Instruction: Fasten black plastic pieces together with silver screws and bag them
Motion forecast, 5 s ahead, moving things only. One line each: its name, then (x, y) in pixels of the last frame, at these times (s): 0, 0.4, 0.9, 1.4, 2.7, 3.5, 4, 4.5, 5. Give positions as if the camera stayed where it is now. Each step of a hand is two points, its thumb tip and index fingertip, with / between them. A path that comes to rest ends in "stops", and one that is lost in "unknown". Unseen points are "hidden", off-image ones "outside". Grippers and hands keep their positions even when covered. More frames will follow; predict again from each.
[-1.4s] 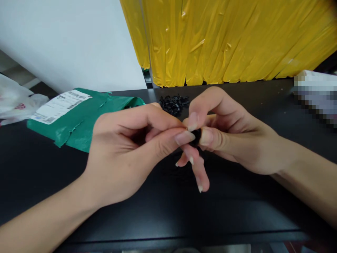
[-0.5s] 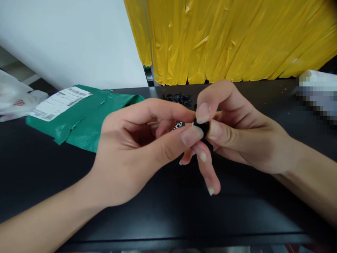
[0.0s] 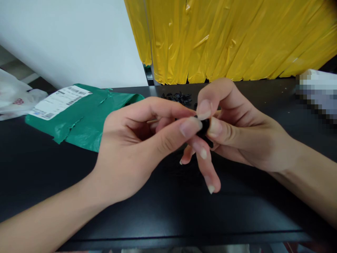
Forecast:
black plastic hinged piece: (203, 128) (201, 130) (198, 129) (198, 128) (187, 117) (155, 89) (159, 94) (145, 102) (188, 112)
right hand: (202, 125)/(205, 120) (206, 126)/(207, 123) (197, 128)/(201, 123) (197, 124)/(201, 120) (190, 115)/(192, 114) unknown

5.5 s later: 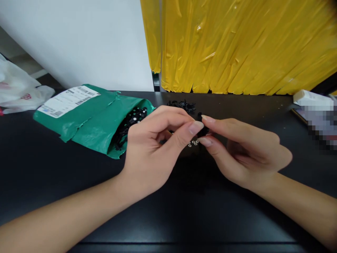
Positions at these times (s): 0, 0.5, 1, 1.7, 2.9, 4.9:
black plastic hinged piece: (202, 131) (204, 128) (201, 125) (196, 125) (188, 122) (186, 119)
left hand: (199, 124)/(200, 136) (198, 129)/(200, 135) (201, 128)/(202, 124) (192, 128)/(197, 123) (187, 129)/(195, 121) unknown
right hand: (199, 141)/(202, 113) (198, 140)/(205, 115) (198, 136)/(196, 114) (197, 130)/(189, 117) (201, 129)/(193, 116) (195, 129)/(192, 132)

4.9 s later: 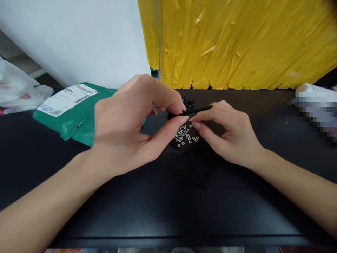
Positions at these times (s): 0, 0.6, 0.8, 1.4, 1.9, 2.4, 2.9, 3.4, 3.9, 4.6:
black plastic hinged piece: (185, 114) (162, 87) (161, 87) (143, 101) (140, 110) hidden hidden hidden hidden hidden
right hand: (195, 124)/(192, 127) (195, 125)/(191, 127) (195, 125)/(191, 127) (195, 126)/(192, 128) (195, 125)/(191, 130) (195, 126)/(192, 130) (195, 127)/(192, 129) (191, 136)/(186, 135) stops

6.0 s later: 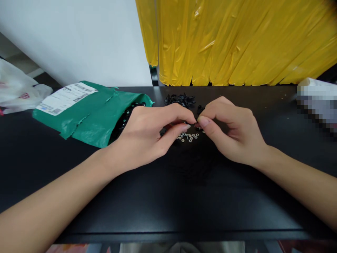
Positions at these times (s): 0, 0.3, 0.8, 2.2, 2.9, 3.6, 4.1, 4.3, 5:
black plastic strip: (189, 124) (180, 115) (183, 121) (181, 120) (179, 121) (181, 115) (185, 117) (188, 123) (188, 125)
black plastic strip: hidden hidden hidden (200, 107) (191, 118) (189, 120) (192, 122) (192, 124) (191, 124)
small silver screw: (195, 124) hidden hidden hidden (184, 120) (186, 113) (186, 119) (186, 121) (186, 128)
left hand: (182, 125)/(193, 121) (177, 118)/(185, 111) (182, 121)/(195, 120) (183, 123)/(187, 118) (182, 124)/(180, 120) (187, 120)/(185, 113) (188, 124)/(187, 115) (186, 128)/(193, 128) (183, 129)/(192, 130)
right hand: (198, 121)/(199, 133) (187, 170)/(190, 159) (187, 157)/(188, 158) (200, 107)/(197, 103) (191, 121)/(190, 115) (185, 128)/(188, 121) (189, 126)/(189, 119) (188, 129)/(189, 126) (187, 130)/(192, 128)

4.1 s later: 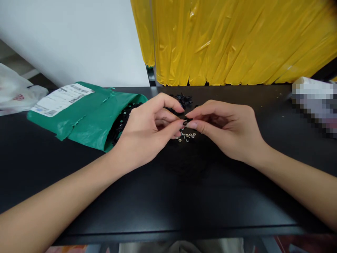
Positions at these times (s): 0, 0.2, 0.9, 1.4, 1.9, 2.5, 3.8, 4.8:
black plastic strip: (182, 117) (185, 123) (185, 125) (184, 126) (183, 124) (186, 125) (188, 127) (188, 116)
small silver screw: (183, 119) (183, 121) (183, 128) (180, 125) (180, 125) hidden hidden hidden
left hand: (184, 124)/(183, 115) (183, 128)/(189, 128) (180, 129)/(189, 130) (178, 129)/(186, 129) (176, 132)/(187, 125) (182, 125)/(185, 128) (183, 128)/(181, 136) (187, 107)/(191, 121)
right hand: (186, 126)/(185, 119) (184, 129)/(186, 126) (184, 130)/(189, 128) (183, 131)/(184, 127) (185, 129)/(183, 131) (186, 126)/(191, 134) (187, 129)/(193, 134) (192, 118)/(196, 128)

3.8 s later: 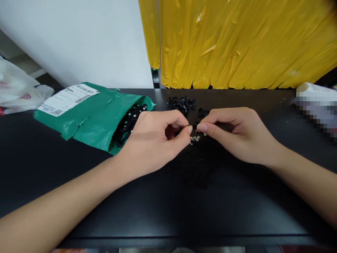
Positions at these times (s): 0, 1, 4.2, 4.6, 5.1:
black plastic strip: (194, 130) (195, 119) (171, 106) (179, 111) (181, 120)
black plastic strip: (196, 131) (198, 119) hidden hidden hidden
left hand: (189, 130)/(187, 139) (196, 110)/(197, 124) (170, 108)/(176, 101) (175, 115)/(185, 104) (181, 123)/(188, 117)
right hand: (194, 131)/(198, 137) (199, 121)/(202, 131) unknown

